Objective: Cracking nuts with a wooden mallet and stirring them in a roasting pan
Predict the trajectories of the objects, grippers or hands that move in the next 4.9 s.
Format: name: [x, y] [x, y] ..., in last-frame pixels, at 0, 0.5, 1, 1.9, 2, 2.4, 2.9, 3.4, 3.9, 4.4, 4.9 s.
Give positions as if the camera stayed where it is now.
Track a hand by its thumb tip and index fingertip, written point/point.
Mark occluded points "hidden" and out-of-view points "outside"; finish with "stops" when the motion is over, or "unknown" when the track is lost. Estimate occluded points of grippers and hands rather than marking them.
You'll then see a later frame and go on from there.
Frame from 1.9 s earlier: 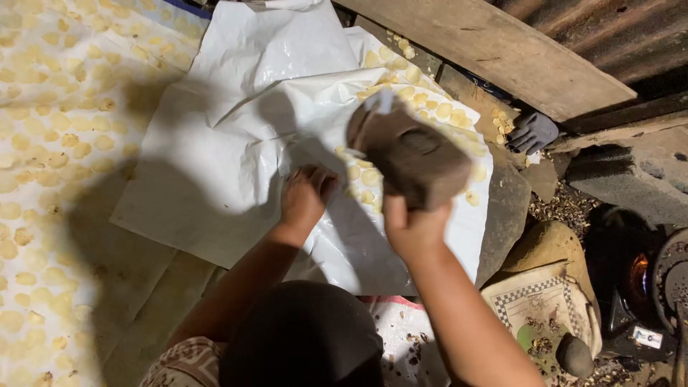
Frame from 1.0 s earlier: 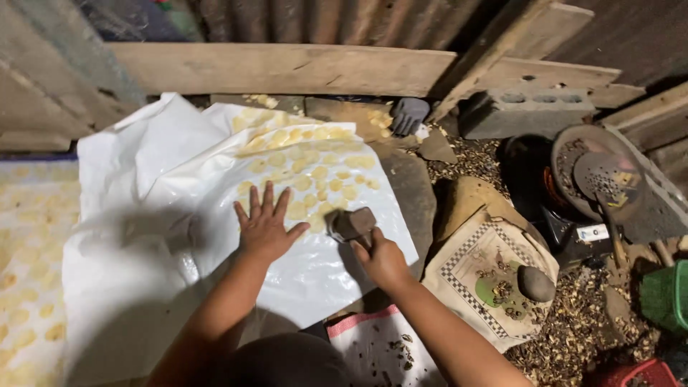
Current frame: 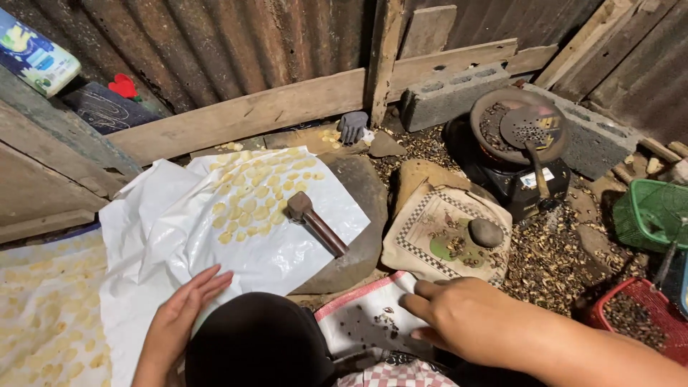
perforated metal ladle: [529, 130] [529, 130] [529, 130] [529, 130] [529, 130] [526, 127] [553, 105] [524, 112] [513, 134] [519, 104] [505, 129]
white cloth with pink edge: [368, 320] [368, 320] [368, 320] [387, 329] [395, 333] [406, 314] stops
left hand: [202, 291]/[225, 277] [327, 359]/[323, 345] outside/[348, 377] [370, 275]/[381, 278] [415, 275]/[429, 295] [453, 256]/[463, 234] [466, 289]/[477, 277] [448, 243]/[444, 215] stops
right hand: [424, 334]/[420, 310] [490, 279]/[488, 259] [517, 268]/[503, 255] [505, 271]/[504, 264] [506, 276]/[507, 274] [544, 180]/[564, 188] [576, 176]/[584, 152] [552, 177]/[555, 164] [551, 178]/[548, 172] [561, 174]/[563, 157] [545, 171]/[542, 166]

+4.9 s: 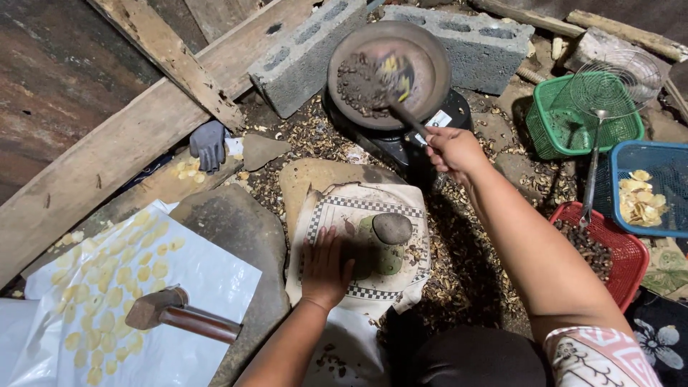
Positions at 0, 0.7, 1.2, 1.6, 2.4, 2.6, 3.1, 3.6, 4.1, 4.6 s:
perforated metal ladle: [385, 77] [388, 70] [431, 38] [407, 50] [410, 72] [399, 75] [384, 83] [381, 90] [381, 96] [337, 183]
left hand: [354, 260]/[341, 235] [354, 260]/[341, 236] [353, 261]/[341, 236] [354, 260]/[341, 237] [353, 260]/[341, 237] [353, 261]/[341, 237] [354, 260]/[341, 237] [365, 272]/[356, 241] [374, 291]/[371, 258] [358, 250]/[319, 222]
right hand: [431, 137]/[428, 128] [439, 146]/[433, 125] [467, 124]/[467, 102] [449, 137]/[448, 111] [459, 135]/[460, 126] [454, 141]/[452, 131] [446, 150]/[450, 142] [451, 158]/[454, 148] [450, 164]/[452, 155] [457, 224]/[451, 206]

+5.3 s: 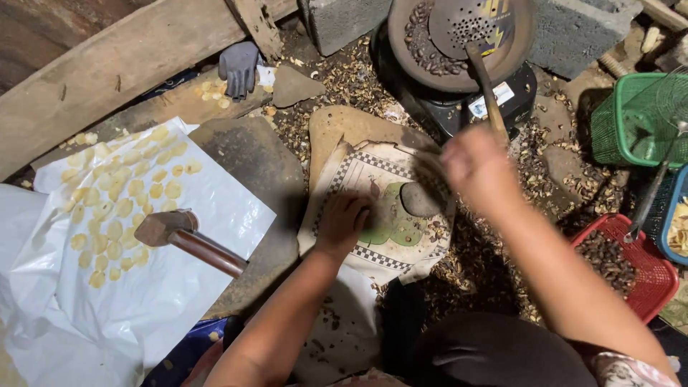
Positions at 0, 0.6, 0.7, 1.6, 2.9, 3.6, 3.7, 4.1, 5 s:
perforated metal ladle: [467, 26] [467, 26] [467, 26] [467, 26] [467, 26] [467, 26] [467, 26] [471, 27] [517, 7]
round grey stone: [420, 199] [393, 209] [382, 214] [370, 207] [407, 198] [410, 212] stops
left hand: [371, 213]/[368, 204] [365, 220]/[362, 211] [363, 220]/[359, 212] [347, 220]/[347, 212] [360, 196]/[361, 189] [345, 212]/[342, 205] [351, 214]/[346, 210] [345, 220]/[352, 212] [375, 210]/[361, 181]
right hand: [450, 151]/[451, 142] [392, 221]/[394, 194] [380, 224]/[382, 200] [371, 215]/[373, 192] [405, 215]/[406, 203] [374, 194]/[382, 192] [392, 150]/[399, 154] [476, 73]/[505, 65] [536, 109]/[545, 82]

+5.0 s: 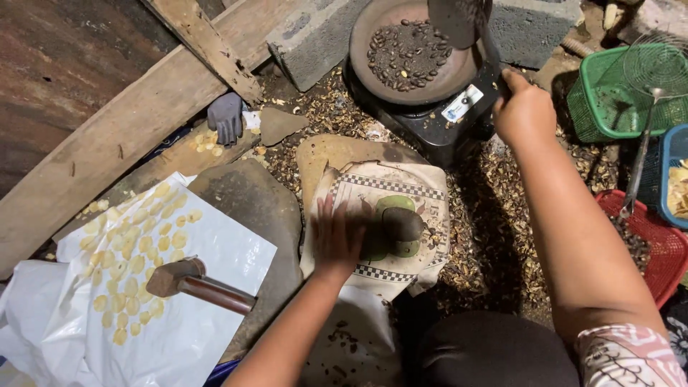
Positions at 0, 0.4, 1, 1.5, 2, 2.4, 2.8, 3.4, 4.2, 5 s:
perforated metal ladle: [460, 15] [415, 40] [434, 48] [412, 24] [442, 29] [420, 33] [420, 25] [441, 26] [435, 37] [415, 42]
left hand: [365, 225]/[346, 200] [358, 241]/[345, 215] [356, 240]/[346, 216] stops
right hand: [500, 102]/[503, 76] [469, 110]/[468, 101] [478, 108]/[479, 105] [468, 115]/[469, 101] [479, 117]/[483, 103] [467, 120]/[471, 108] [468, 115]/[471, 103] [472, 129]/[480, 107] [468, 111]/[472, 105] [462, 125]/[467, 118]

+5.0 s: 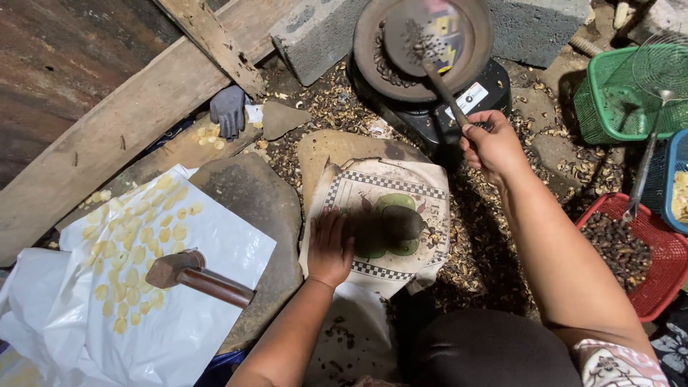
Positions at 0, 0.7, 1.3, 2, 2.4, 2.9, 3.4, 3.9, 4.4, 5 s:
perforated metal ladle: [421, 39] [410, 47] [400, 68] [417, 30] [417, 41] stops
round grey stone: [401, 223] [401, 223] [401, 223] [401, 223] [395, 218] [383, 211] [383, 207] [378, 219] [373, 199] [396, 210]
left hand: [354, 238]/[345, 214] [355, 239]/[346, 216] [357, 239]/[346, 213] [372, 220]/[366, 198] [370, 226]/[365, 216] [376, 228]/[373, 219] [359, 223]/[359, 220] [368, 220]/[361, 216] [344, 224]/[344, 221] [333, 213]/[344, 209]
right hand: [467, 124]/[473, 117] [465, 132]/[471, 123] [474, 159]/[477, 148] [471, 116]/[478, 100] [399, 219]/[395, 198] [386, 226]/[388, 201] [384, 213]/[387, 194] [383, 230]/[382, 204] [379, 210]/[380, 183] [362, 226]/[363, 218]

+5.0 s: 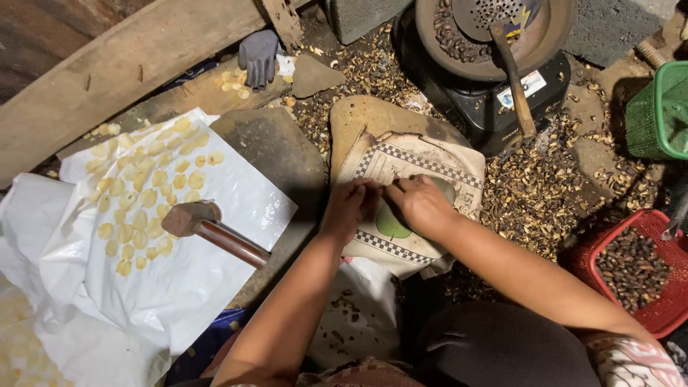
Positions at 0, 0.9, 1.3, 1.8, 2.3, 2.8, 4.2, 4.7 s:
perforated metal ladle: [489, 11] [489, 11] [489, 11] outside [512, 13] outside outside [495, 13]
left hand: [363, 185]/[374, 182] [398, 204]/[398, 209] [384, 210]/[382, 190] [385, 218]/[379, 188] [393, 220]/[383, 187] [393, 219]/[385, 188] [393, 218]/[386, 189] [403, 240]/[393, 202]
right hand: [392, 203]/[394, 195] [401, 207]/[394, 188] [472, 65]/[477, 60] [540, 108]/[554, 73] [539, 106]/[543, 92] [565, 101]/[569, 77] [560, 94]/[569, 69] [513, 158]/[512, 157]

